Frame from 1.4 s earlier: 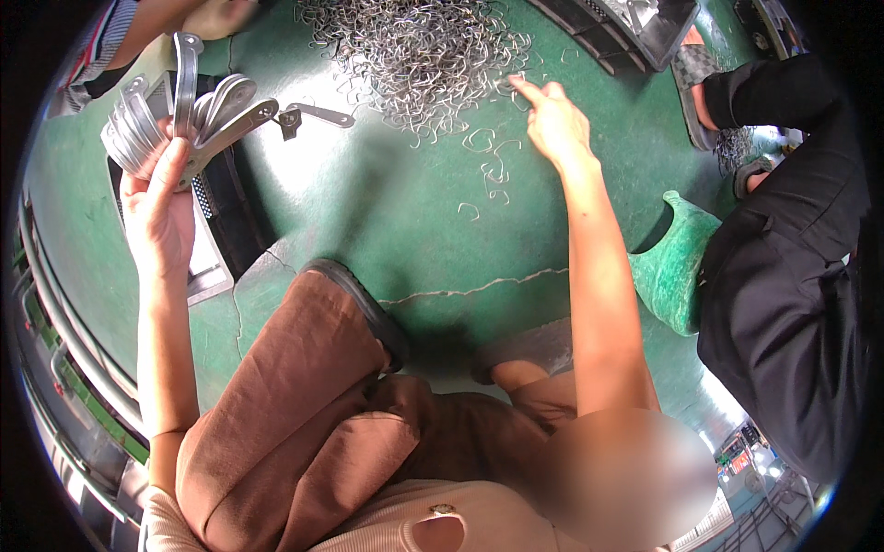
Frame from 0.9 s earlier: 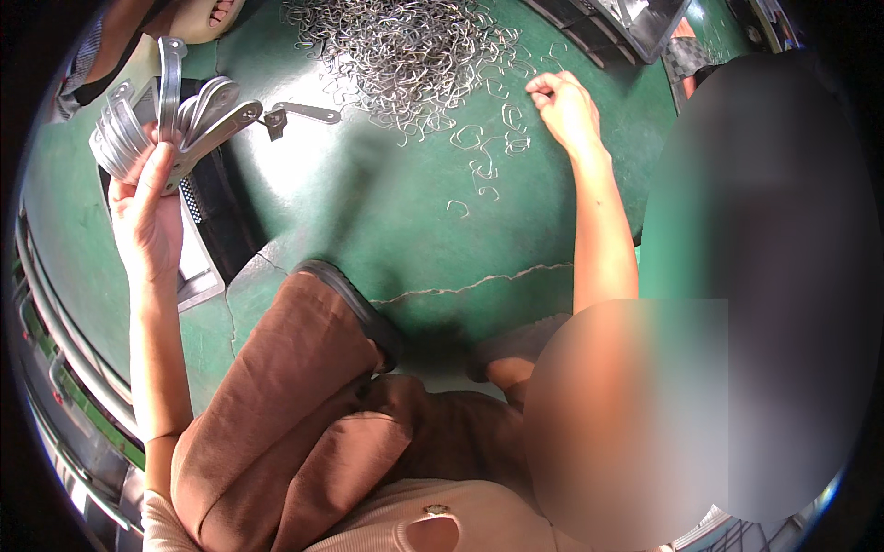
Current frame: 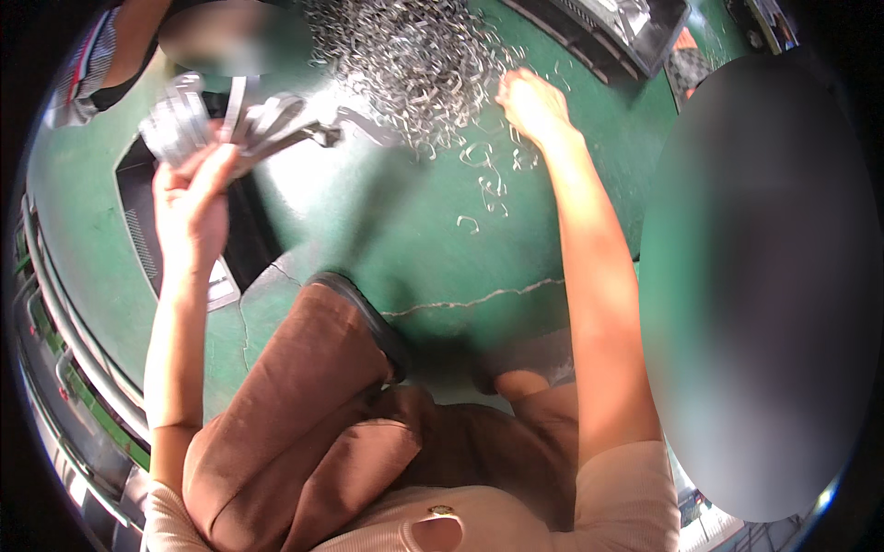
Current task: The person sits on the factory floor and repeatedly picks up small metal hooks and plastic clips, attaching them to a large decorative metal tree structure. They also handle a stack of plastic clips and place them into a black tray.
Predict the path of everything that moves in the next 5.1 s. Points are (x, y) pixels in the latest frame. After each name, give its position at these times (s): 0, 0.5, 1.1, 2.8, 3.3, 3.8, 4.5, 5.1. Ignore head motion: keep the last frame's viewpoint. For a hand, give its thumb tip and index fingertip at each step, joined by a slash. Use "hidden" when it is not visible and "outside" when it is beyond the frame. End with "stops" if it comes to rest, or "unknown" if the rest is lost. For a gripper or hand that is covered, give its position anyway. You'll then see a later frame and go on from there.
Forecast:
bunch of curved silver metal brackets: (214, 124) (282, 137) (240, 130) hidden hidden (81, 93) (77, 107) hidden
small metal wire hook: hidden (415, 45) (393, 9) outside (221, 35) (211, 61) hidden hidden
left hand: (224, 159)/(229, 133) (326, 197)/(328, 161) (263, 183)/(285, 140) unknown
right hand: (499, 94)/(506, 87) (440, 59)/(423, 65) (431, 40)/(411, 61) (578, 134)/(570, 125) (534, 143)/(534, 140) (532, 124)/(527, 126) unknown

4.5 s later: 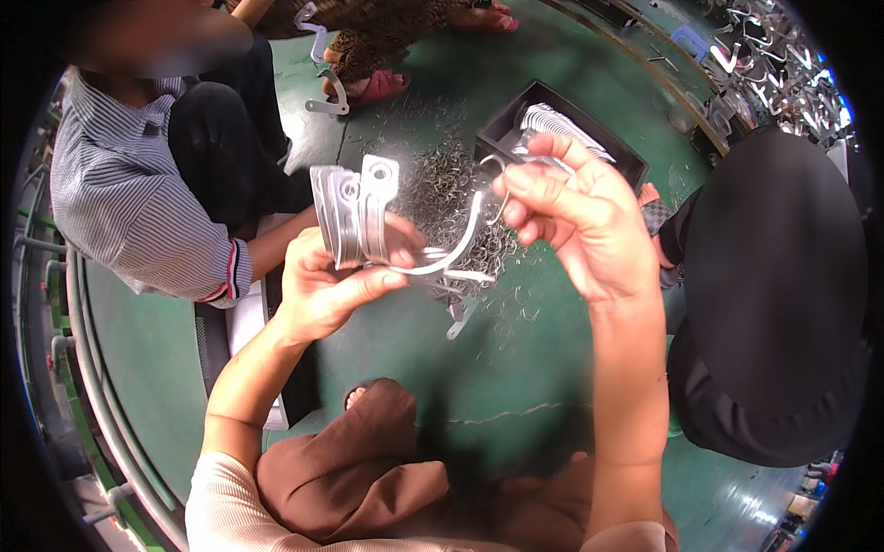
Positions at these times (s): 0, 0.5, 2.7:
bunch of curved silver metal brackets: (359, 214) (384, 106) hidden
small metal wire hook: (495, 186) (598, 193) hidden
left hand: (402, 283)/(407, 263) (406, 138)/(425, 131) unknown
right hand: (523, 169)/(523, 143) (636, 182)/(680, 168) (528, 307)/(530, 299)

